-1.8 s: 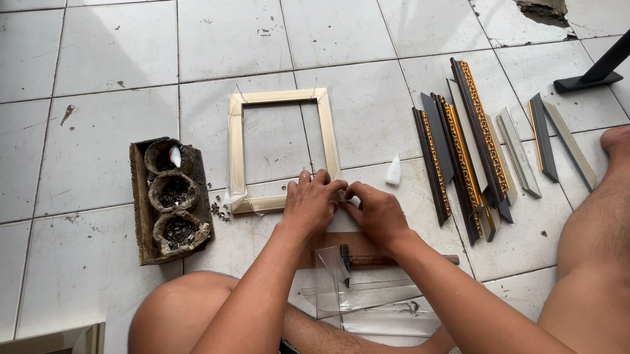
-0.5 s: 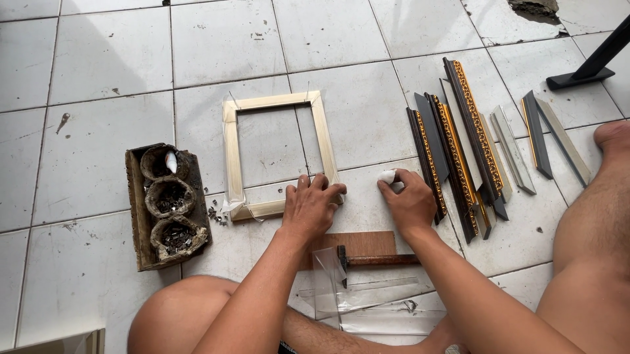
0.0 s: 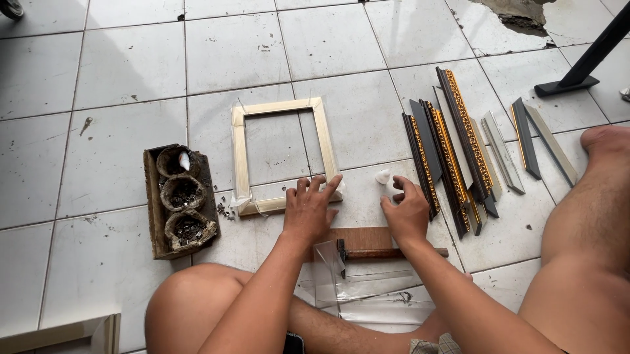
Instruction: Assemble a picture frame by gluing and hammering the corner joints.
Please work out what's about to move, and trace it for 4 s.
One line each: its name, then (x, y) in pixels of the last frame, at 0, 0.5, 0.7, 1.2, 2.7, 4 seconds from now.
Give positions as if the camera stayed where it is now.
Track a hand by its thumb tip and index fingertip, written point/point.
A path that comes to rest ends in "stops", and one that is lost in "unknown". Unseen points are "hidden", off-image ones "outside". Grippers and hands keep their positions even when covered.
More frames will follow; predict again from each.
light wooden picture frame: (286, 156) (286, 156) (286, 156) (286, 156) (286, 156) (284, 137)
left hand: (333, 211)/(339, 179) (334, 251)/(331, 216) (339, 245)/(331, 213) (334, 234)/(315, 206) (287, 217)/(287, 189) (291, 161)/(277, 168)
right hand: (384, 200)/(396, 180) (358, 221)/(359, 209) (342, 213)/(344, 199) (343, 194)/(343, 176) (336, 201)/(338, 198) (347, 177)/(328, 174)

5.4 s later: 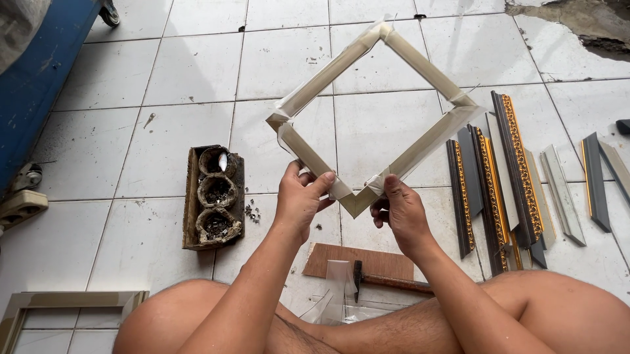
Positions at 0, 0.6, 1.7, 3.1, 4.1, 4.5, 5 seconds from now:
light wooden picture frame: (370, 118) (410, 105) (417, 206) (412, 208) (416, 210) stops
small white glue bottle: hidden hidden (415, 194) (373, 197) stops
left hand: (334, 173)/(315, 159) (354, 219)/(341, 147) (335, 211)/(342, 186) (341, 207)/(346, 179) stops
right hand: (389, 171)/(371, 192) (369, 189)/(366, 193) (418, 204)/(421, 199) (356, 204)/(355, 200) (355, 203)/(357, 205) (355, 203)/(360, 214) (355, 203)/(364, 217)

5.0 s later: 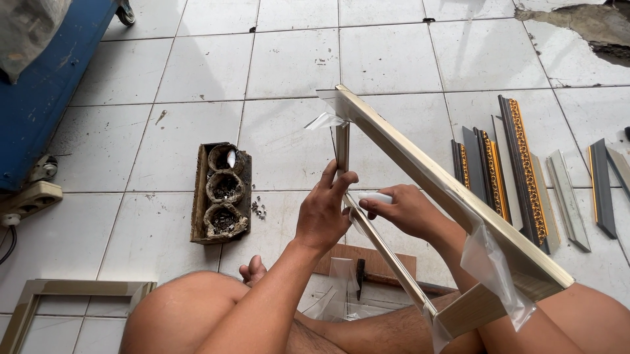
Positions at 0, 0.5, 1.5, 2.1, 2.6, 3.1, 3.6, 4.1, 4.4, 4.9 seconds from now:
light wooden picture frame: (421, 211) (418, 204) (365, 120) (385, 127) (381, 130) (390, 120) (368, 123) (314, 115) (306, 129) (299, 141)
small white glue bottle: (377, 199) (381, 187) (399, 206) hidden hidden hidden hidden (389, 188) (403, 193) (376, 199)
left hand: (347, 210)/(355, 181) (346, 209)/(352, 181) (343, 200)/(325, 171) (330, 169)/(311, 160) (329, 173)/(321, 164) (335, 178)/(322, 159) (352, 195)/(348, 176) (332, 178)/(323, 165) (318, 180)/(312, 170) (314, 182)/(308, 174)
right hand: (361, 202)/(368, 216) (371, 188)/(373, 196) (376, 205)/(377, 168) (412, 164)/(399, 170) (409, 169)/(393, 172) (392, 169)/(381, 169) (374, 176)/(368, 178) (390, 202)/(386, 197) (394, 198)/(394, 193) (365, 207)/(368, 199)

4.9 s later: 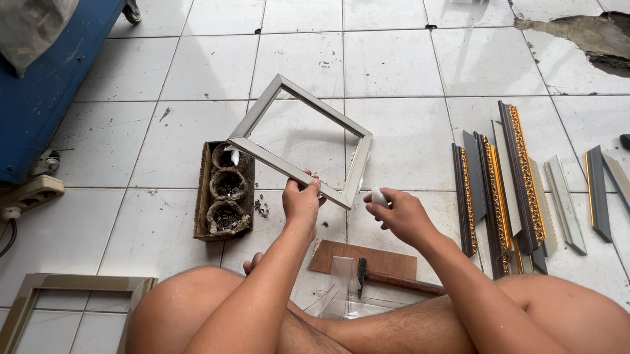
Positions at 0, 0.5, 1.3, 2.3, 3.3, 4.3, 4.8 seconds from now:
light wooden picture frame: (303, 141) (303, 142) (302, 144) (301, 146) (298, 155) (334, 140) (353, 145)
small white glue bottle: (379, 199) (370, 209) (372, 206) (374, 209) (409, 209) (411, 222) hidden
left hand: (317, 181)/(311, 173) (317, 180)/(310, 173) (317, 182)/(309, 175) (315, 183)/(307, 178) (320, 184)/(312, 183) (328, 204)/(322, 187) (318, 212)/(316, 195)
right hand: (368, 206)/(371, 198) (361, 217)/(365, 216) (358, 212)/(366, 214) (361, 215)/(368, 218) (404, 219)/(407, 205) (421, 234)/(418, 218) (407, 206)/(389, 202)

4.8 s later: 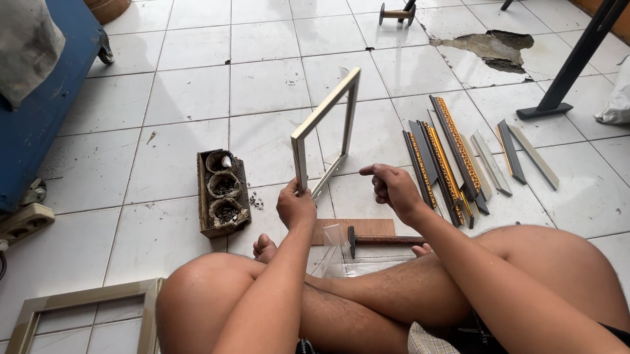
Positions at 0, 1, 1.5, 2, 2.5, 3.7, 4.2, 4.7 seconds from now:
light wooden picture frame: (327, 133) (336, 130) (322, 123) (344, 104) (350, 98) (363, 135) (374, 157) (380, 176)
small white glue bottle: hidden hidden hidden hidden hidden hidden (383, 189) (355, 183)
left hand: (307, 192)/(302, 178) (343, 165)/(337, 164) (300, 160)/(303, 159) (325, 158)/(322, 151) (323, 155)/(322, 159) (321, 190)/(318, 174) (320, 193)/(318, 177) (320, 198)/(320, 176)
right hand: (376, 167)/(362, 169) (365, 159)/(350, 153) (340, 164)/(339, 163) (364, 152)/(357, 158) (359, 155)/(354, 160) (341, 195)/(330, 175) (384, 201)/(388, 175) (351, 191)/(347, 187)

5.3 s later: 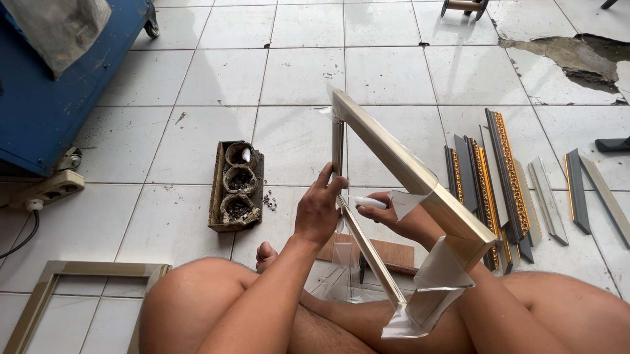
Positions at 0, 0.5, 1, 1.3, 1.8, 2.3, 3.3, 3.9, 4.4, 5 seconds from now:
light wooden picture frame: (399, 211) (410, 213) (413, 210) (413, 209) (414, 209) (405, 201) (255, 218) stops
small white glue bottle: (371, 203) (370, 200) (368, 200) (368, 199) (369, 200) (391, 187) (384, 186) stops
left hand: (337, 208)/(343, 188) (337, 209)/(345, 190) (338, 208)/(345, 190) (338, 209)/(345, 190) (338, 209)/(345, 190) (338, 209)/(342, 187) (362, 209)/(339, 182) stops
right hand: (358, 207)/(359, 203) (357, 205)/(360, 199) (355, 203)/(359, 200) (355, 203)/(359, 203) (356, 203)/(360, 204) (377, 184)/(377, 193) (370, 185)/(369, 191) (366, 192)/(368, 195) (366, 191)/(370, 196) (365, 189)/(372, 204)

